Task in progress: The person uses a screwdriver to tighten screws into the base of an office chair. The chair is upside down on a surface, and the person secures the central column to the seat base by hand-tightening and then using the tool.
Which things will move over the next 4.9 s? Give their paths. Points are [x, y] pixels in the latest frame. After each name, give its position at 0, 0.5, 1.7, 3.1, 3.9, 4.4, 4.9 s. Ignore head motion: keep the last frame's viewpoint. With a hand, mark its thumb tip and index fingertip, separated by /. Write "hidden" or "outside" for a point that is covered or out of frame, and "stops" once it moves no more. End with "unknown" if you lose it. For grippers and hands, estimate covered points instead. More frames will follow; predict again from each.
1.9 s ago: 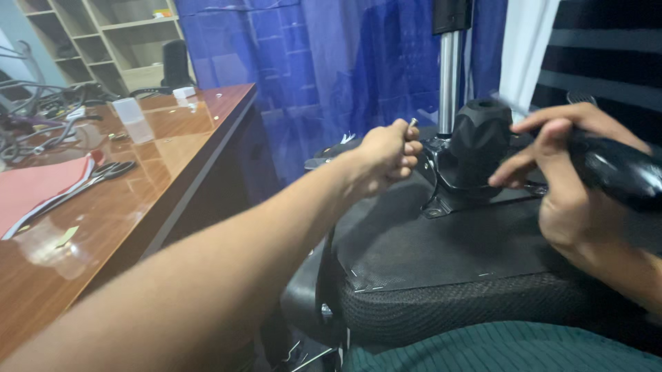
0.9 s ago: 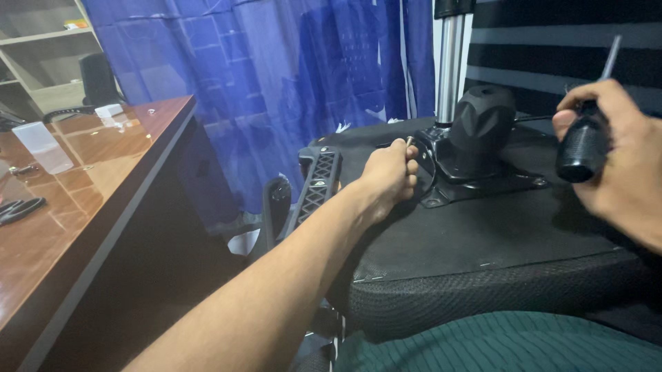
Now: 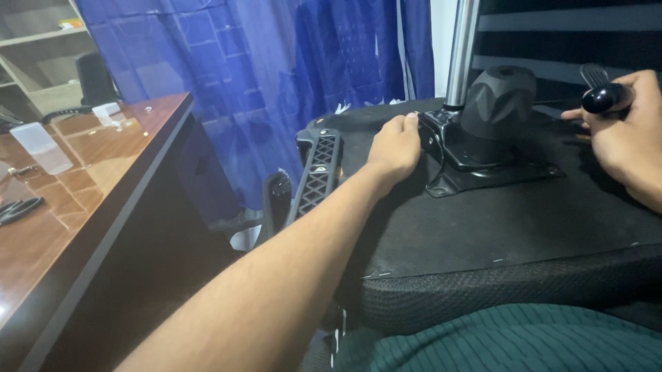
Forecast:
black-handled screwdriver: [606, 98] [606, 97] [610, 97] [660, 70] [639, 54] [551, 96] [554, 64]
silver screw: [411, 122] [422, 116] [430, 131] [450, 192] [438, 188] [443, 182] [445, 184]
left hand: [412, 113]/[414, 134] [421, 119]/[428, 140] [430, 136]/[438, 123] [448, 188]/[453, 176] [443, 200]/[442, 189] stops
right hand: [590, 95]/[608, 92] [589, 96]/[604, 93] [580, 92]/[575, 110] [626, 81]/[625, 75] [558, 65]/[572, 45] [465, 102]/[473, 93] [474, 108]/[482, 89]

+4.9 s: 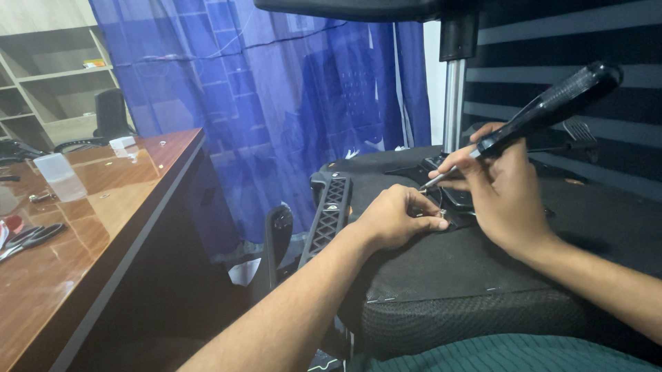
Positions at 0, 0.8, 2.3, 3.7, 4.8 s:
black-handled screwdriver: [522, 124] [484, 121] [447, 129] [472, 124] [480, 116]
left hand: [444, 229]/[439, 220] [445, 232]/[441, 224] [432, 227]/[438, 217] [417, 94]/[425, 99] [442, 227]/[428, 208]
right hand: [463, 154]/[470, 139] [456, 164]/[470, 140] [439, 181]/[438, 177] [446, 177]/[445, 173] [448, 175]/[449, 172]

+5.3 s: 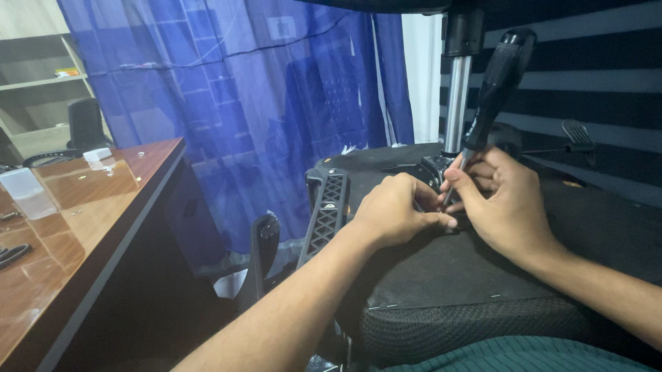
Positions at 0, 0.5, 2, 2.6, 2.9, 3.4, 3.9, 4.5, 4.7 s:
black-handled screwdriver: [484, 116] [518, 112] stops
left hand: [454, 228]/[437, 211] [447, 225]/[449, 217] [448, 229]/[456, 220] [450, 223]/[450, 209] [453, 220]/[451, 208] [453, 220]/[457, 212] [452, 223]/[456, 215] [463, 219]/[459, 207] [446, 225]/[436, 221]
right hand: [450, 173]/[451, 170] [466, 161]/[465, 159] [467, 159]/[467, 159] stops

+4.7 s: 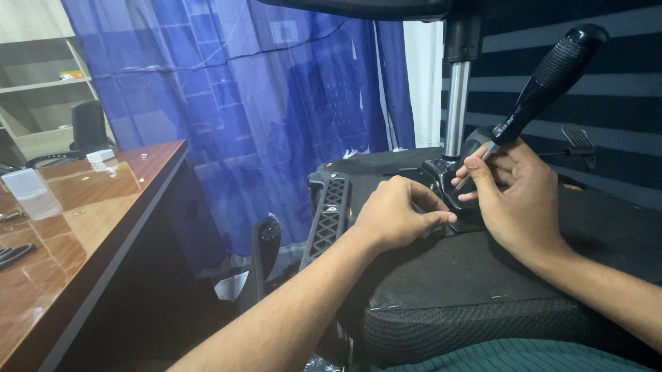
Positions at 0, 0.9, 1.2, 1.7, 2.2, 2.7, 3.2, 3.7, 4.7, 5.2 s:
black-handled screwdriver: [521, 113] [521, 112] [521, 112] [521, 113] [519, 116] [520, 114] [523, 111] [488, 123] [484, 127] [464, 133]
left hand: [445, 224]/[436, 221] [446, 219]/[456, 211] [456, 220]/[450, 211] [448, 221]/[454, 215] [454, 225]/[441, 223] [442, 220]/[453, 209] [441, 218]/[451, 209] [405, 209]/[422, 202] [405, 208]/[424, 205] [418, 179]/[424, 180]
right hand: [470, 158]/[468, 159] [471, 157]/[469, 159] [471, 156]/[469, 160] [471, 157]/[469, 161] [472, 157]/[469, 161] [473, 156]/[471, 160] [475, 155]/[471, 158] [456, 171]/[453, 172] [453, 175]/[453, 176] [444, 184]/[445, 182]

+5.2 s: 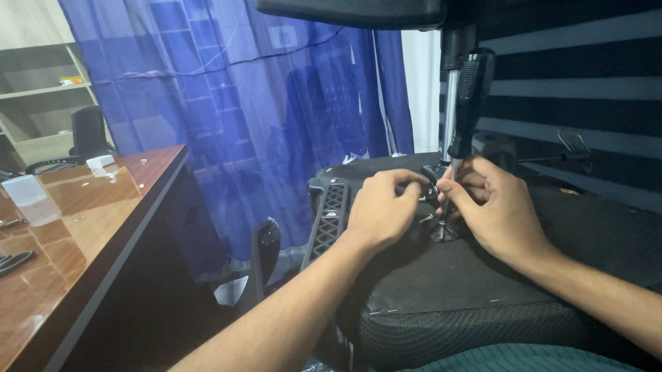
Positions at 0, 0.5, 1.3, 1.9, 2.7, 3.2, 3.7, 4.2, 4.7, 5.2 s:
black-handled screwdriver: [461, 136] [464, 123] [446, 102] [448, 128] [457, 136] [452, 134] [445, 149] [449, 132] [448, 145] [445, 145]
left hand: [416, 183]/[422, 183] [472, 146]/[437, 121] [469, 83]/[431, 16] [461, 70]/[448, 41] [492, 56]/[477, 44] [477, 51]/[460, 54] [449, 51]/[453, 49] [482, 51]/[468, 61] [462, 46]/[463, 51] [449, 47]/[457, 53]
right hand: [442, 187]/[443, 185] [447, 188]/[440, 179] [439, 192]/[435, 192] [443, 189]/[432, 190] [434, 196]/[443, 194] [428, 201]/[442, 201] [437, 205]/[438, 200] [430, 210]/[441, 205] [430, 208]/[436, 198] [435, 209]/[440, 207]

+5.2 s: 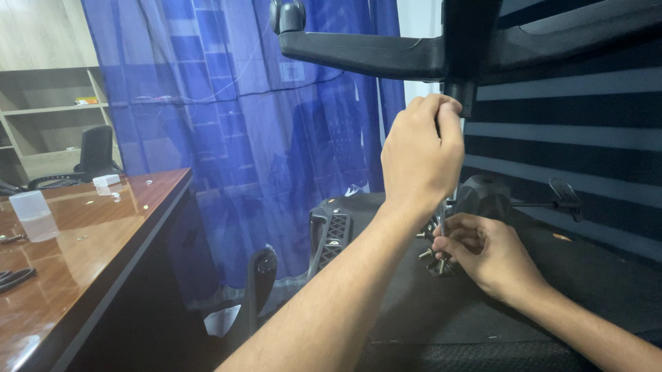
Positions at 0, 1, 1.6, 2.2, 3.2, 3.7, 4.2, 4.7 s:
left hand: [449, 105]/[456, 109] [470, 114]/[456, 107] [474, 116]/[457, 110] [463, 115]/[458, 113] [469, 116]/[463, 107] [453, 115]/[455, 109] [462, 120]/[469, 108] [372, 204]/[366, 184]
right hand: [433, 244]/[438, 241] [427, 246]/[445, 249] [429, 246]/[440, 242] [424, 251]/[441, 246] [430, 242]/[446, 252] [470, 207]/[451, 209] [470, 143]/[505, 80] [462, 128]/[446, 114]

